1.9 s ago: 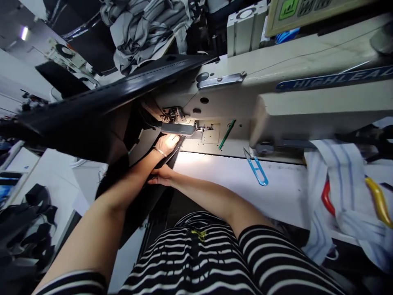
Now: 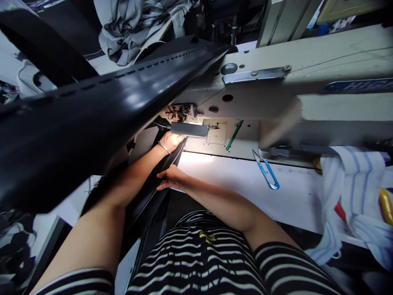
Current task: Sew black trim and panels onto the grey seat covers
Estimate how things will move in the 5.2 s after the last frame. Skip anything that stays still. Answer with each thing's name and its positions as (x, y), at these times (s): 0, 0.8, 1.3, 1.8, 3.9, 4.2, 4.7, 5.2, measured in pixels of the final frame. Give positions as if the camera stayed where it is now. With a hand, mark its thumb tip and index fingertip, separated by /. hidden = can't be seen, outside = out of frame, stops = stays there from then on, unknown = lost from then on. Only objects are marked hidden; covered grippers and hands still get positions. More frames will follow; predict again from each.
grey seat cover: (92, 168) (85, 186) (89, 172) (92, 159) (96, 163) (97, 160) (99, 159) (101, 155)
large black panel with grey backing: (147, 180) (151, 197) (154, 209) (157, 190) (161, 163) (162, 158) (163, 151) (164, 152)
right hand: (157, 177)/(157, 171) (161, 188)/(163, 189) (166, 191)/(168, 192) (167, 188)/(167, 186) (166, 203)/(165, 201) (167, 202)/(166, 202) (171, 193)/(171, 196) (171, 196)/(172, 200)

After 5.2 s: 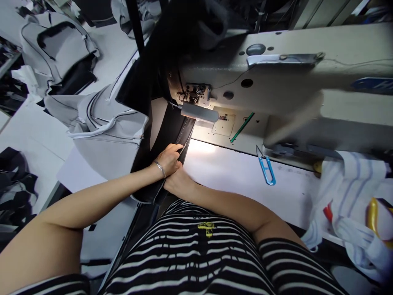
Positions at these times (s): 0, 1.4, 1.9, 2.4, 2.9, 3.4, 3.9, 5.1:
grey seat cover: (107, 127) (116, 110) (120, 101) (122, 105) (123, 105) (124, 102) (130, 95) (132, 83)
large black panel with grey backing: (169, 135) (165, 126) (169, 122) (176, 132) (177, 133) (178, 132) (181, 129) (184, 115)
left hand: (176, 160)/(179, 161) (186, 141)/(187, 141) (193, 131)/(192, 130) (171, 165)/(180, 158) (177, 163)/(182, 157) (177, 161)/(182, 157) (182, 149)/(185, 149) unknown

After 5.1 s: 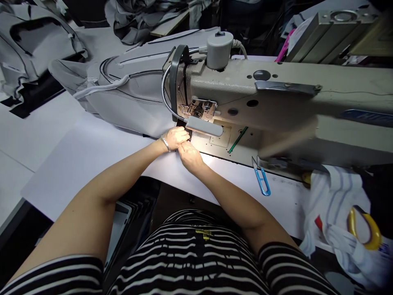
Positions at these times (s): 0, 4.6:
grey seat cover: (129, 90) (153, 92)
right hand: (181, 148)/(178, 143) (172, 159)/(172, 151)

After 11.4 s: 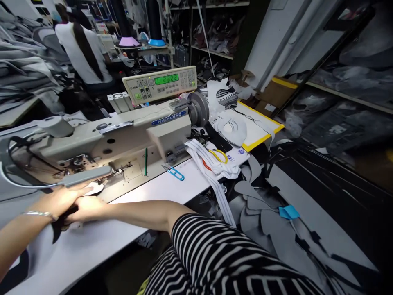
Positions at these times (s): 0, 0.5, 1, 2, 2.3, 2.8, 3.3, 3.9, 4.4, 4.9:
grey seat cover: (15, 193) outside outside outside outside outside outside outside outside outside
small curved black and grey trim piece with tab: (61, 223) (96, 218) (106, 210) (97, 213) (101, 214) (103, 213) (106, 211) (104, 214) (110, 212) (117, 207)
right hand: (55, 210)/(73, 213) (108, 203)/(104, 206) (107, 197)/(96, 195) (101, 196)/(95, 201) (105, 195)/(101, 200) (98, 195)/(101, 198) (99, 194)/(102, 194) (104, 192)/(105, 198) (113, 188)/(112, 194) (113, 184)/(114, 187)

